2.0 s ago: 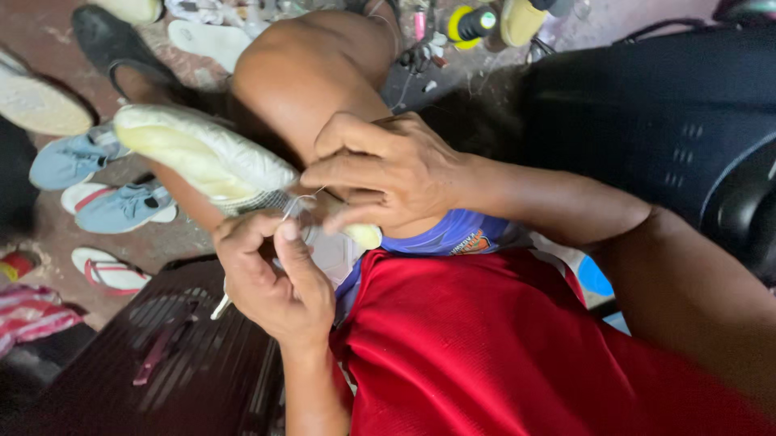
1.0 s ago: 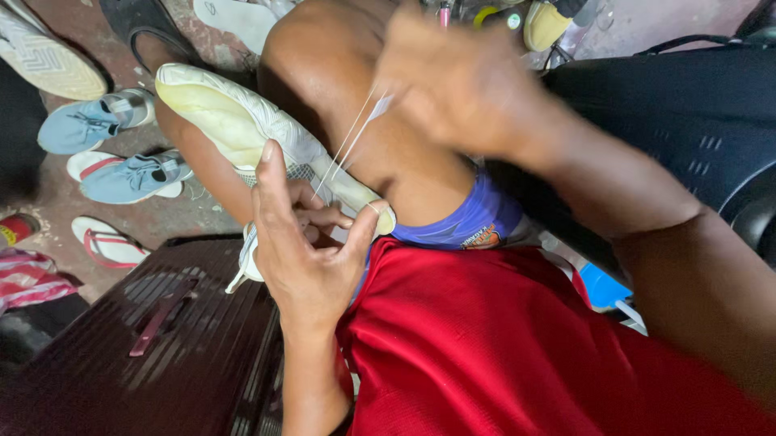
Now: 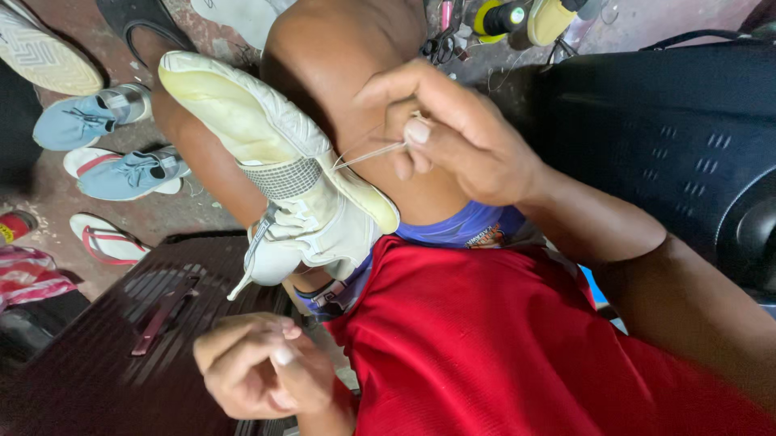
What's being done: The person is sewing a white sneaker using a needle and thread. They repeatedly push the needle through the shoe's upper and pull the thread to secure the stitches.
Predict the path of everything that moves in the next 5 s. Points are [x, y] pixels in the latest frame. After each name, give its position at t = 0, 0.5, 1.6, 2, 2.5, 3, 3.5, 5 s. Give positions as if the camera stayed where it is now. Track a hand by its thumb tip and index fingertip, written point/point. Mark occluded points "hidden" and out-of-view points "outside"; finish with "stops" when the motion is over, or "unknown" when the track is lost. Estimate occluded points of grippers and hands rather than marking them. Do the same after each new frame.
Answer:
white sneaker: [281, 172] [288, 159] [285, 159] [284, 158] [289, 152] [280, 159] [283, 154] [285, 170]
sewing awl with wooden handle: [418, 119] [389, 158] [389, 149] [387, 148] [384, 151] [392, 149] [409, 131] [408, 170]
white sewing thread: [366, 156] [355, 160] [341, 165] [349, 157] [350, 150] [353, 141] [349, 144] [379, 100]
left hand: [289, 315]/[281, 304] [333, 235]/[320, 231] [269, 311]/[274, 301] [201, 190]/[199, 204] [329, 237]/[321, 227] [314, 221]/[303, 217] [320, 226]/[321, 219] [323, 229]/[303, 199]
right hand: [394, 136]/[361, 102] [340, 205]/[336, 116] [344, 179]/[341, 106] [340, 184]/[334, 103] [343, 195]/[334, 103] [379, 194]/[356, 107] [363, 154]/[385, 148] [388, 167]/[363, 151]

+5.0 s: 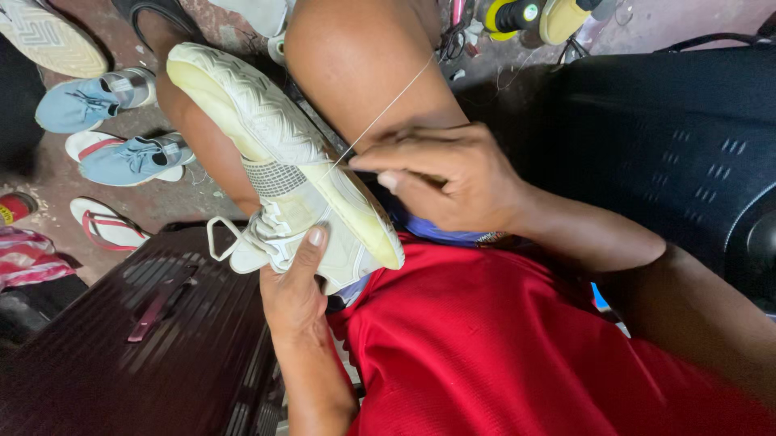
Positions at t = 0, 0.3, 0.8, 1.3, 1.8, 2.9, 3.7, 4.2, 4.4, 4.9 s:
sewing awl with wooden handle: [406, 173] [343, 173] [341, 167] [343, 160] hidden hidden [392, 133] [407, 122] [408, 119] [389, 134]
white sewing thread: [382, 114] [382, 114] [382, 114] [382, 114] [382, 114] [382, 114] [288, 293] [290, 286] [252, 335] [344, 155]
left hand: [320, 230]/[301, 199] [328, 227]/[307, 193] [334, 224]/[314, 193] [351, 220]/[341, 196] [355, 217]/[345, 198] [351, 213]/[338, 194] [273, 292]/[284, 292] [318, 265]/[302, 261] [269, 338]/[279, 328] [323, 231]/[332, 234]
right hand: [387, 170]/[361, 153] [374, 182]/[338, 162] [376, 175]/[339, 156] [380, 173]/[349, 153] [372, 181]/[354, 159] [365, 169]/[355, 152] [360, 143]/[366, 133] [370, 134]/[377, 129] [373, 134]/[375, 126] [363, 154]/[350, 145]

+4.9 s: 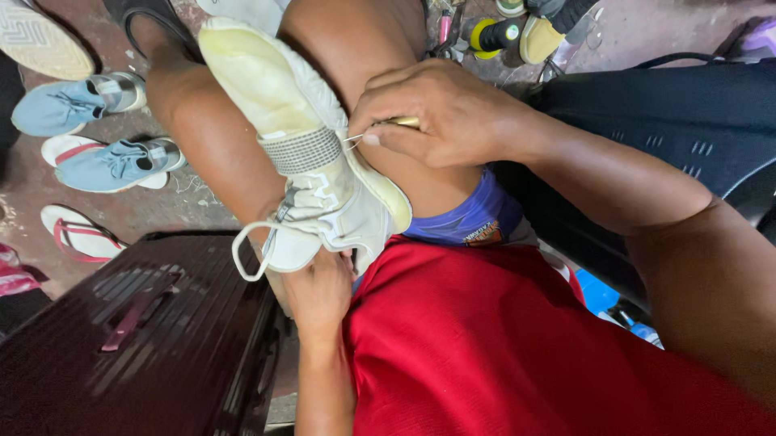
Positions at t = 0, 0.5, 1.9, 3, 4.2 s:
white sneaker: [303, 148] [312, 144] [309, 151] [336, 108] [332, 87]
sewing awl with wooden handle: [398, 122] [376, 121] [358, 143] [423, 161] [462, 137]
white sewing thread: [352, 145] [355, 148] hidden [404, 100] [398, 107]
left hand: [324, 228]/[333, 231] [325, 212]/[317, 199] [321, 212]/[309, 200] [362, 126]/[272, 95] [385, 157]/[369, 139]
right hand: [373, 141]/[360, 132] [373, 143]/[366, 133] [353, 158]/[378, 127] [394, 142]/[385, 181] [451, 151]/[443, 136]

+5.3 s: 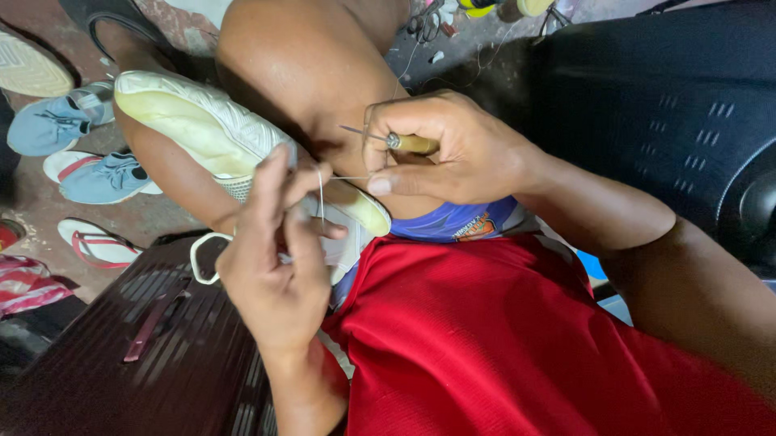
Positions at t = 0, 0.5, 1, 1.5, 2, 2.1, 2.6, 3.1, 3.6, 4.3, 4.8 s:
white sneaker: [236, 157] [236, 157] [236, 157] [236, 157] [236, 157] [236, 157] [252, 193] [256, 181] [256, 181] [257, 186] [257, 172]
sewing awl with wooden handle: [403, 143] [415, 26] [530, 14] [362, 193] [426, 103] [392, 119] [362, 150] [382, 133] [383, 124] [363, 156] [347, 150]
white sewing thread: [339, 179] [346, 123] [376, 127] [379, 118] [359, 150] [360, 149] [357, 155] [358, 134] [365, 131] [281, 305] [334, 137]
left hand: [310, 209]/[263, 155] [378, 202]/[242, 155] [380, 207]/[242, 150] [365, 216]/[256, 183] [280, 301]/[277, 292] [295, 286]/[285, 273] [310, 236]/[302, 220] [258, 273]/[265, 270] [308, 276]/[299, 273] [253, 312]/[261, 337] [313, 242]/[300, 237]
right hand: [371, 189]/[385, 173] [389, 41]/[408, 36] [463, 38]/[450, 14] [373, 192]/[334, 164] [415, 108]/[420, 101] [409, 108]/[413, 106] [391, 139]/[386, 130] [371, 200]/[338, 109] [370, 171]/[353, 98] [324, 210]/[314, 121] [317, 204]/[299, 118]

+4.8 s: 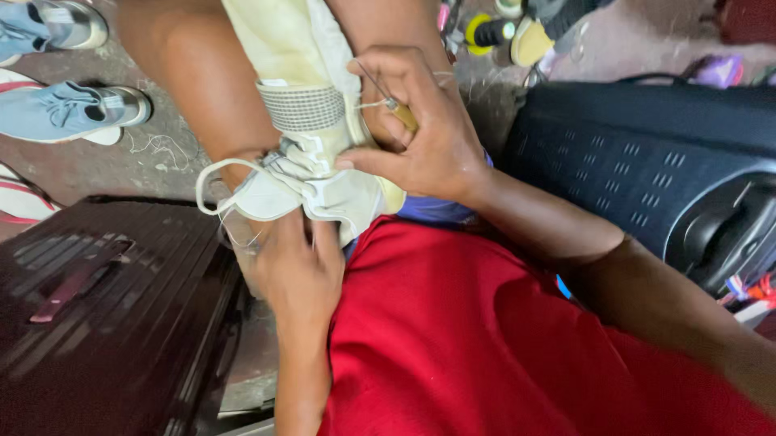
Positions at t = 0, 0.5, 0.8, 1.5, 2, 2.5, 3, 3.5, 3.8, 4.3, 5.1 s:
white sneaker: [303, 109] [305, 117] [296, 122] [302, 119] [291, 121] [297, 122] [289, 127] [290, 128] [321, 129] [303, 126] [314, 128]
sewing awl with wooden handle: [398, 110] [387, 124] [429, 149] [445, 95] [336, 150] [473, 61] [446, 135] [430, 121] [425, 127] [369, 118] [375, 51]
white sewing thread: [373, 104] [432, 90] [385, 100] [385, 107] [403, 65] [398, 80] [418, 76] [367, 101] [381, 126] [409, 54] hidden
left hand: [315, 209]/[301, 203] [317, 189]/[312, 182] [300, 196]/[306, 205] [322, 190]/[315, 182] [321, 210]/[319, 208] [348, 198]/[325, 178] [302, 196]/[294, 165] [305, 207]/[299, 171] [335, 261]/[320, 196] [322, 200]/[310, 188] [334, 234]/[316, 196]
right hand: [347, 160]/[368, 63] [339, 181]/[348, 78] [417, 193]/[405, 82] [410, 110]/[424, 119] [307, 139]/[336, 131] [472, 6]/[443, 5] [419, 138]/[406, 109] [392, 131]/[385, 89] [394, 139]/[405, 127] [335, 129]/[346, 124] [355, 49]/[366, 76]

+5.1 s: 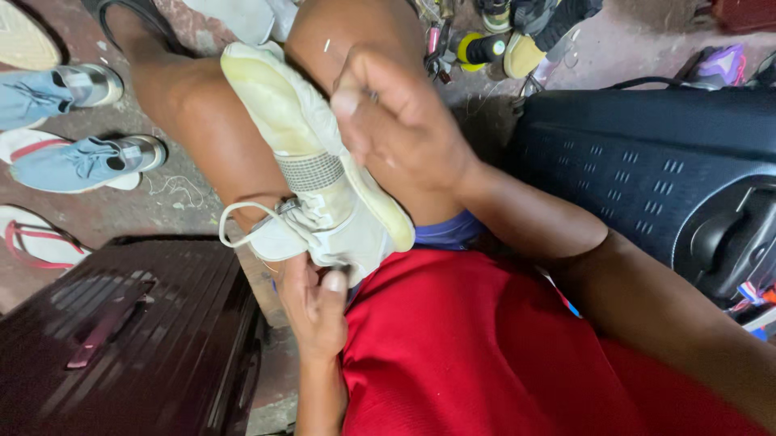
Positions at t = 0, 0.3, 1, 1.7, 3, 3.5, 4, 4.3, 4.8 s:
white sneaker: [310, 167] [304, 160] [307, 168] [301, 174] [296, 175] [295, 178] [297, 178] [296, 179] [306, 169]
sewing awl with wooden handle: [364, 90] [399, 93] [379, 158] [387, 90] [381, 161] [369, 162] [360, 155] [359, 158] hidden
white sewing thread: hidden hidden [378, 155] [326, 247] [437, 99] stops
left hand: [339, 265]/[319, 228] [355, 223]/[339, 203] [362, 236]/[325, 214] [309, 273]/[299, 245] [328, 238]/[312, 204] [326, 236]/[310, 201] [337, 239]/[314, 207] [344, 243]/[316, 208] [375, 244]/[369, 222]
right hand: [344, 91]/[357, 113] [377, 64]/[370, 94] [378, 175]/[389, 154] [380, 108]/[380, 127] [402, 165]/[382, 150] [391, 167]/[366, 152] [393, 166]/[368, 147] [394, 176]/[367, 150] [395, 177]/[383, 153]

